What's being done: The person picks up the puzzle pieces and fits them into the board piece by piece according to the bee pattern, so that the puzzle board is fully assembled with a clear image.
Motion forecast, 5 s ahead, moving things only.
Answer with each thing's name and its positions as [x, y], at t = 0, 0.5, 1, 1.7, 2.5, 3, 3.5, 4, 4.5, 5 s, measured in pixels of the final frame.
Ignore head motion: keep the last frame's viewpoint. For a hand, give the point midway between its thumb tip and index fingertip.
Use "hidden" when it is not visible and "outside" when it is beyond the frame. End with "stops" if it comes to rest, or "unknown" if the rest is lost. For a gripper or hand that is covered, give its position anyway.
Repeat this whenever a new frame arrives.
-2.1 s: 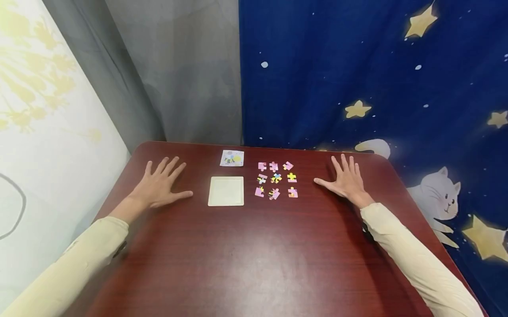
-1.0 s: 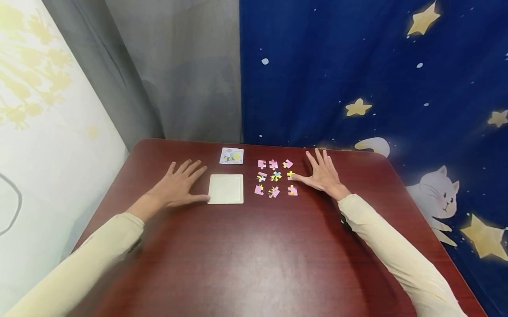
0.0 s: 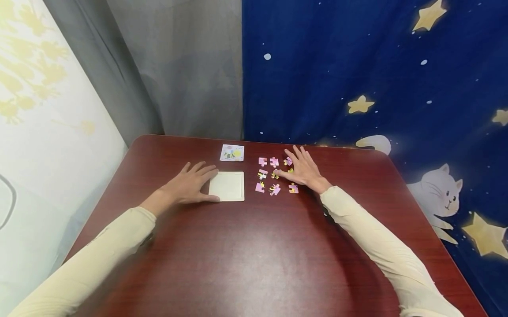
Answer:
pink corner puzzle piece: [263, 161] [263, 161] [263, 161] [263, 161] [256, 162] [247, 166] [234, 172] [225, 175] stops
right hand: [277, 161] [268, 159] [261, 159] [258, 160] [253, 161] [243, 166] [230, 170] [222, 175] stops

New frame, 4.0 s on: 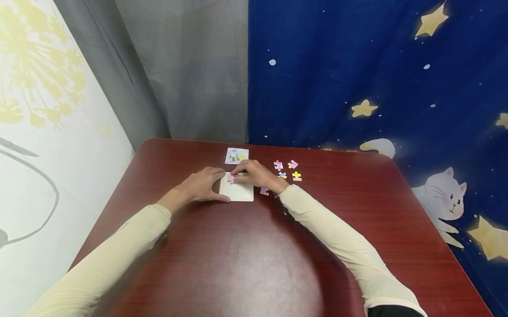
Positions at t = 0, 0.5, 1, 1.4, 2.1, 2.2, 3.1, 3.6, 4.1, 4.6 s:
right hand: [227, 178] [223, 179] [224, 177] [225, 174] [244, 166] [247, 165] [270, 161] [272, 165] [267, 164] [265, 163]

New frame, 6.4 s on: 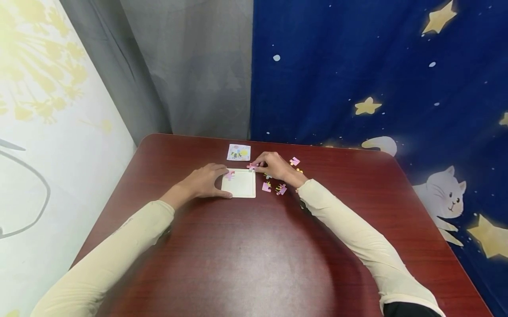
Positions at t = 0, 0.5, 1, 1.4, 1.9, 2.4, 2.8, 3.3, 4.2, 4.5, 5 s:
pink edge puzzle piece with red spot: [252, 167] [242, 171] [237, 173] stops
right hand: [249, 168] [239, 171] [235, 175] [233, 176] [233, 176] [234, 176] [240, 171] [252, 166] [282, 160] [287, 160] [288, 162]

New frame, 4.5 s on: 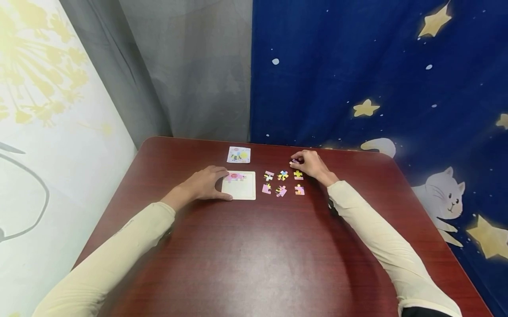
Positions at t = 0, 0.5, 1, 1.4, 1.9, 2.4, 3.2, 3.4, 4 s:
pink corner puzzle piece with yellow tab: [295, 163] [294, 164] [289, 165] [280, 165] [270, 168] [260, 170] [248, 176] stops
right hand: [287, 161] [288, 163] [284, 165] [274, 166] [264, 169] [255, 172] [243, 178] stops

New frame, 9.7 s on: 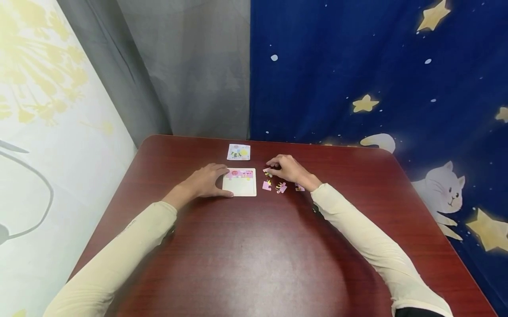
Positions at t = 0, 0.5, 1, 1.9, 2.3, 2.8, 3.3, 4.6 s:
pink and white edge puzzle piece: [268, 172] [268, 169] [266, 170] [255, 172] [243, 175] [235, 177] stops
right hand: [263, 168] [262, 169] [260, 170] [249, 173] [240, 175] [231, 177] [225, 181] [225, 180]

